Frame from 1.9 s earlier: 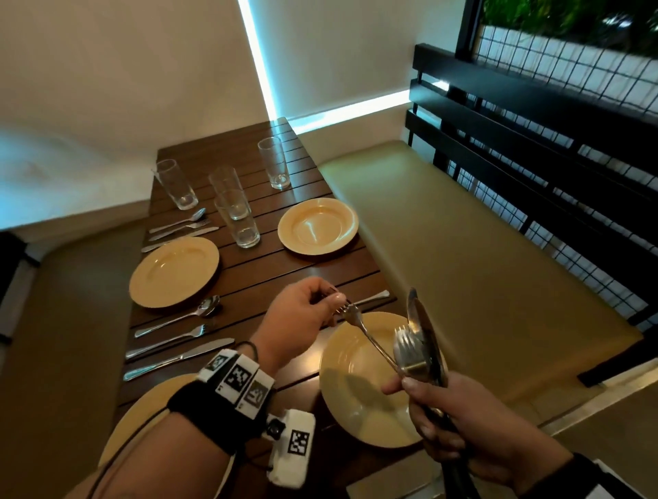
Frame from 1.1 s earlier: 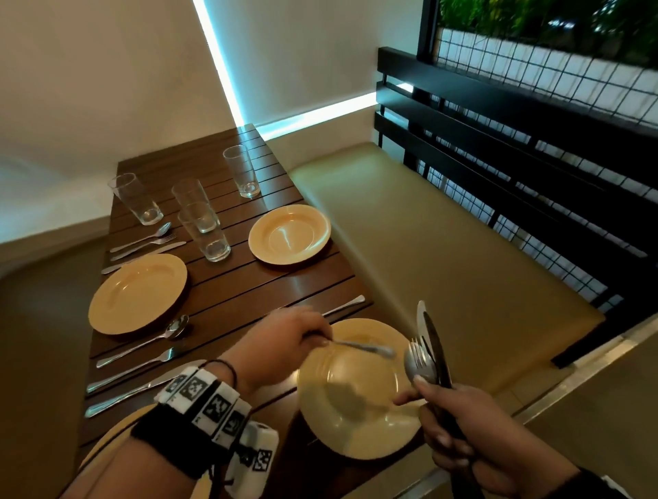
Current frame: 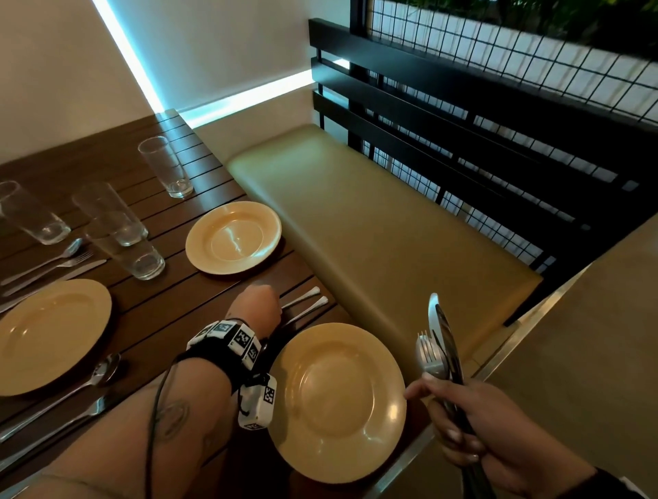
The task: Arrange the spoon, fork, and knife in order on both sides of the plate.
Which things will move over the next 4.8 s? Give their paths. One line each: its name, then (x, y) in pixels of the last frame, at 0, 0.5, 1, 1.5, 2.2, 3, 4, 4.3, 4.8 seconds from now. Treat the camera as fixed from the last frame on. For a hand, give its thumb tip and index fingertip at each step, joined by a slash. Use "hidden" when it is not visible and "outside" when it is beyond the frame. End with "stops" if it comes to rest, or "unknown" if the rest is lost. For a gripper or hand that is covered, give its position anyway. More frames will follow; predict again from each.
bunch of cutlery: (452, 391) (451, 393) (436, 388) (403, 407) (414, 401) (418, 369) stops
silver table knife: hidden hidden hidden hidden (332, 363) (257, 286) (276, 290) stops
oval silver spoon: hidden hidden hidden hidden (392, 375) (404, 351) stops
silver table knife: hidden hidden hidden hidden (415, 394) (420, 363) stops
left hand: (273, 308)/(272, 312) (273, 310)/(272, 312) (372, 308)/(352, 327) (391, 351)/(383, 372) (343, 378)/(336, 352) (262, 286)/(260, 288) (273, 293)/(268, 293) stops
right hand: (422, 379)/(406, 402) (419, 382)/(403, 405) (405, 385)/(392, 411) (378, 404)/(386, 427) (386, 386)/(385, 401) (394, 362)/(392, 370) (395, 361)/(396, 370) (393, 362)/(393, 370) (391, 363)/(390, 370)

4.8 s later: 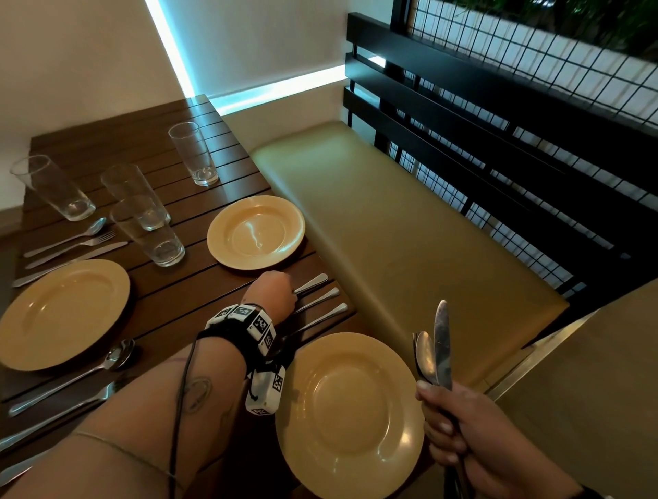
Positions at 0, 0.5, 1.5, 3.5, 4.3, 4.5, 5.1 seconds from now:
bunch of cutlery: (445, 395) (445, 396) (419, 420) hidden hidden (312, 229) hidden
silver table knife: (295, 291) (295, 291) (282, 300) stops
oval silver spoon: (430, 374) (431, 375) (334, 361) (246, 223) (245, 214) (238, 215) (238, 215)
silver fork: hidden hidden (392, 407) hidden hidden (304, 230) (258, 233)
silver table knife: (446, 390) (446, 389) (423, 413) hidden hidden (316, 228) (283, 241)
left hand: (291, 292)/(286, 292) (293, 294)/(286, 292) (301, 360)/(284, 330) (231, 207)/(235, 210) (237, 184)/(238, 189) (269, 182)/(268, 193) (233, 206)/(237, 210)
right hand: (417, 387)/(415, 393) (419, 386)/(414, 395) (388, 430)/(381, 442) unknown

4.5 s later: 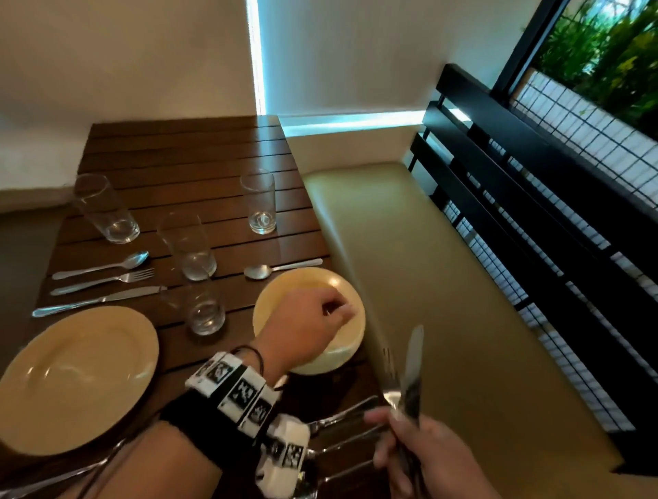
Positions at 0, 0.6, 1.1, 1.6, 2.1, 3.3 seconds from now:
silver fork: (395, 406) (340, 402) (345, 388) hidden hidden (302, 244)
silver table knife: (412, 412) (374, 435) (391, 411) hidden hidden hidden
left hand: (355, 308)/(348, 314) (314, 347)/(315, 350) (340, 384)/(350, 380) unknown
right hand: (384, 403)/(363, 422) (344, 423)/(322, 434) (368, 408)/(343, 429) unknown

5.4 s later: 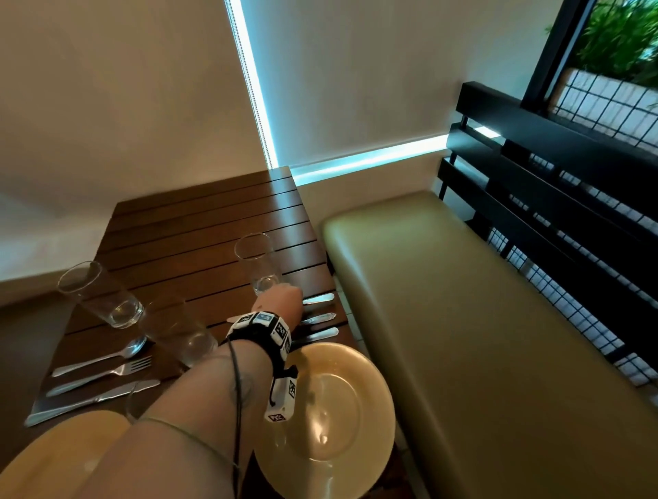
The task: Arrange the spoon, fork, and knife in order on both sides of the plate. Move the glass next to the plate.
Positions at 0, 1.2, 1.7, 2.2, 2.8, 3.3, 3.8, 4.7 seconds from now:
tall clear glass: (179, 331) (179, 331) (179, 331) (179, 331) (179, 336) (81, 462) outside outside
tall clear glass: (162, 403) (162, 403) (162, 403) (162, 403) (155, 423) outside outside outside

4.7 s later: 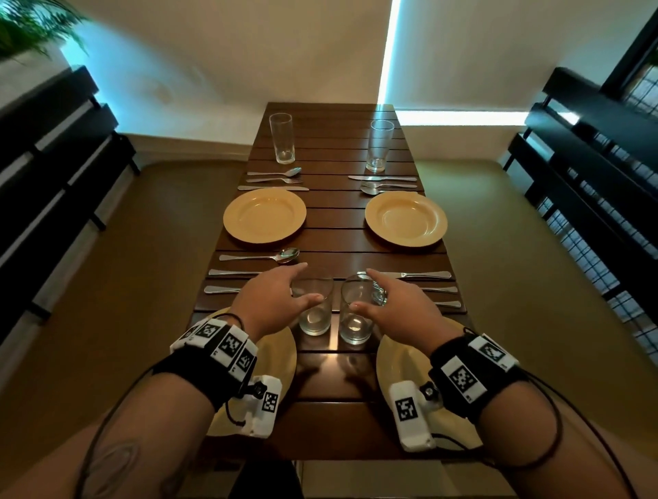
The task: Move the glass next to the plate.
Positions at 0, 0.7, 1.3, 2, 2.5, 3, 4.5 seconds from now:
tall clear glass: (283, 139) (283, 139) (283, 139) (283, 139) (285, 141) (294, 130) (320, 233)
tall clear glass: (378, 146) (378, 146) (378, 146) (380, 146) (387, 165) (376, 156) (357, 241)
left hand: (322, 293)/(306, 258) (320, 296)/(304, 262) (305, 270)/(298, 253) (292, 133)/(279, 103) (297, 125)/(279, 107) (305, 127)/(288, 102) (327, 220)/(320, 194)
right hand: (349, 304)/(368, 266) (355, 299)/(375, 262) (387, 286)/(400, 257) (361, 131)/(380, 107) (374, 136)/(378, 119) (365, 131)/(378, 107) (355, 218)/(361, 195)

